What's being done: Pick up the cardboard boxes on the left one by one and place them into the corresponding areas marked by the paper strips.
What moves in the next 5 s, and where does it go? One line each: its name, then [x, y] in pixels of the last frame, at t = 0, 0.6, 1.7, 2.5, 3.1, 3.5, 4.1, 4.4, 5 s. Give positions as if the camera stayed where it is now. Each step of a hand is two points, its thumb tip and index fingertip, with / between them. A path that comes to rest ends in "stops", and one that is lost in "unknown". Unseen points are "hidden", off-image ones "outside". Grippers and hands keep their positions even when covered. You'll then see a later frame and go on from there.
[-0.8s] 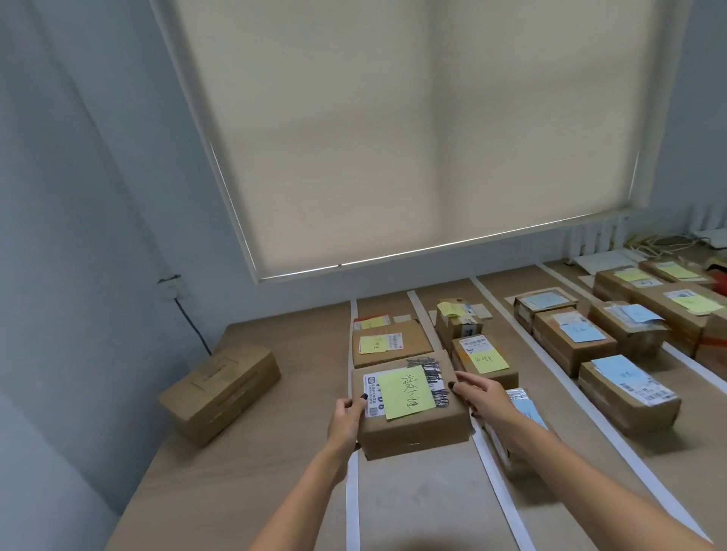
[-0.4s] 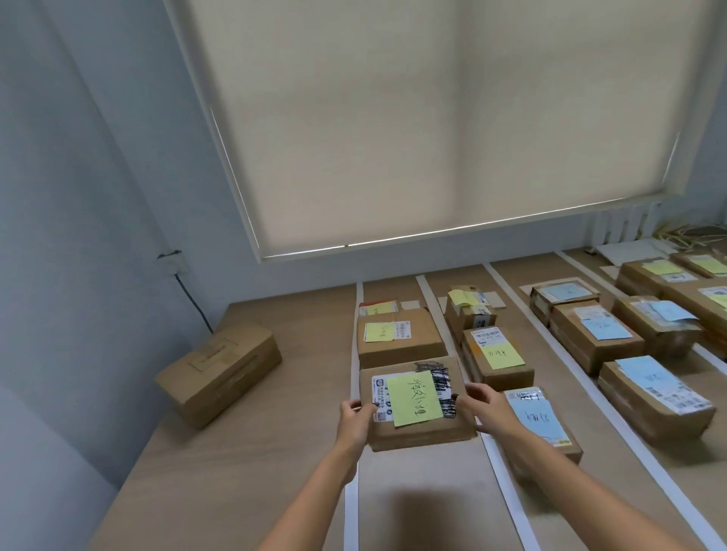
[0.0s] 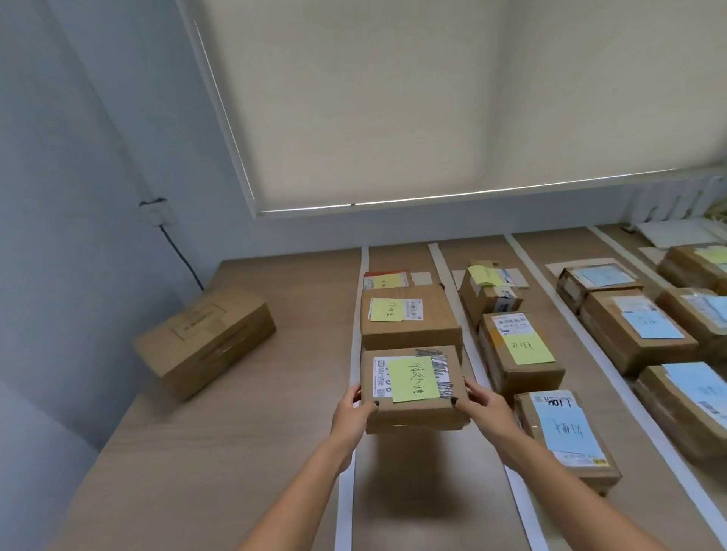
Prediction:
small cardboard box with yellow note and scribbled label: [413, 389] [403, 374] stops
large flat cardboard box with printed logo: [206, 341] [206, 341] [206, 341] [206, 341] [206, 341] [213, 330] [206, 342] [184, 370] [151, 417]
left hand: [377, 401]/[369, 381] [370, 386]/[365, 373] [340, 419]/[329, 390] [126, 420]/[129, 390] [143, 377]/[136, 368] [168, 363]/[159, 364] [127, 348]/[138, 340] [98, 374]/[117, 358] [37, 379]/[56, 377]
right hand: [450, 393]/[454, 373] [439, 393]/[443, 376] [432, 414]/[439, 378] [197, 427]/[210, 390] [234, 352]/[246, 339] [249, 310]/[263, 311] [246, 321]/[264, 310] [226, 361]/[256, 334] [224, 382]/[229, 370]

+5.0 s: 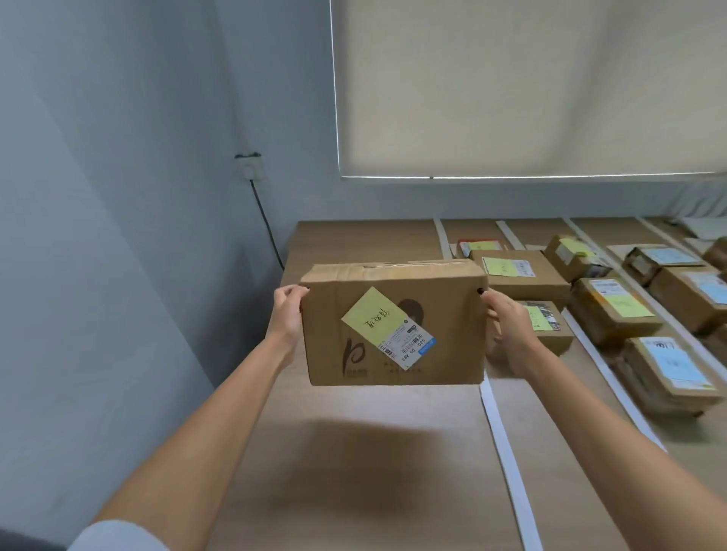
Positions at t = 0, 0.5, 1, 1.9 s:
large flat cardboard box with printed logo: [394, 324] [476, 346] [644, 391] [588, 392]
left hand: [301, 286]/[302, 289] [399, 323]/[380, 303] [561, 377]/[543, 364] [533, 416]/[508, 385]
right hand: [479, 293]/[469, 288] [568, 331]/[570, 316] outside/[726, 377] [674, 417]/[669, 388]

